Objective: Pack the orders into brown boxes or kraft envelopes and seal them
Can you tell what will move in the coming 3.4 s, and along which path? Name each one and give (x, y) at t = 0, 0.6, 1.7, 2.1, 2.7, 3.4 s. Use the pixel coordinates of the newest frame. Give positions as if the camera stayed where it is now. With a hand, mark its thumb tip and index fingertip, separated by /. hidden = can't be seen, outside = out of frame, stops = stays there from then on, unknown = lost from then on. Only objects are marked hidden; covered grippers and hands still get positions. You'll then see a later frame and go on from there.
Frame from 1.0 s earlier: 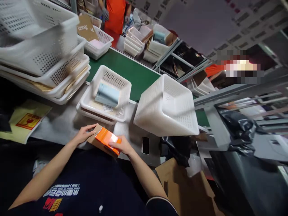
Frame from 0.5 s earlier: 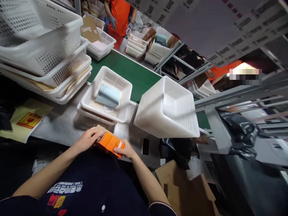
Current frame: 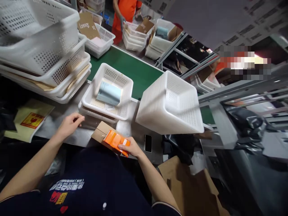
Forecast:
brown cardboard box: (101, 133) (104, 128) (102, 133) (102, 130) (104, 136) (97, 129)
orange tape dispenser: (116, 142) (115, 141) hidden hidden (115, 139) (118, 148)
left hand: (86, 117)/(85, 121) (107, 129)/(102, 135) (98, 125)/(102, 126) (94, 127)/(103, 123) (102, 139)/(106, 123) (105, 147)/(111, 136)

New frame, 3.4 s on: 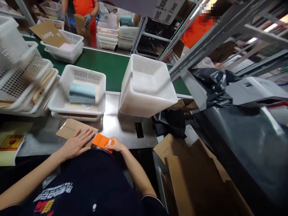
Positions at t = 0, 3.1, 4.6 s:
brown cardboard box: (74, 130) (83, 147) (95, 145)
orange tape dispenser: (103, 142) hidden (119, 137)
light blue product box: (82, 94) (69, 144) (95, 145)
left hand: (88, 145)/(93, 133) (78, 149)/(80, 131) (83, 142)/(84, 135)
right hand: (105, 148)/(109, 147) (81, 150)/(69, 145) (106, 141)/(109, 131)

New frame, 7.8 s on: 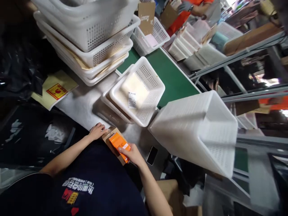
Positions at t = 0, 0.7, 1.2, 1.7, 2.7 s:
brown cardboard box: (110, 137) (115, 139) (118, 144) (107, 130) (107, 131)
orange tape dispenser: (120, 145) (120, 146) (139, 170) (128, 156) (143, 148)
left hand: (108, 129)/(106, 130) (108, 137)/(113, 128) (111, 140)/(114, 129) (111, 151)/(117, 140) (118, 159)/(124, 160)
right hand: (118, 149)/(119, 150) (118, 149)/(117, 148) (136, 174)/(139, 177) (125, 162)/(124, 159) (137, 150)/(138, 149)

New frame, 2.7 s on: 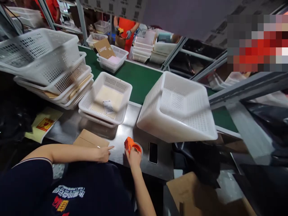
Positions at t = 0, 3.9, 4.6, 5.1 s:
brown cardboard box: (91, 142) (76, 153) (89, 139) (91, 139)
white shipping label: (108, 106) (107, 143) (108, 148) (108, 149)
left hand: (109, 167)/(116, 166) (96, 143)/(96, 142) (93, 146)/(94, 138) (92, 140)/(94, 138)

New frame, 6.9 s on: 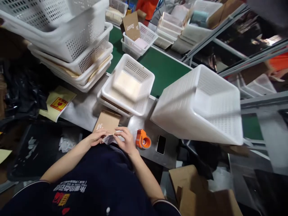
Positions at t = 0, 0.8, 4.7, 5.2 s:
white shipping label: (108, 139) (104, 125) hidden hidden
left hand: (110, 136)/(108, 137) (58, 155)/(49, 160) unknown
right hand: (114, 134)/(113, 134) (98, 128)/(103, 118) (125, 104)/(122, 99) unknown

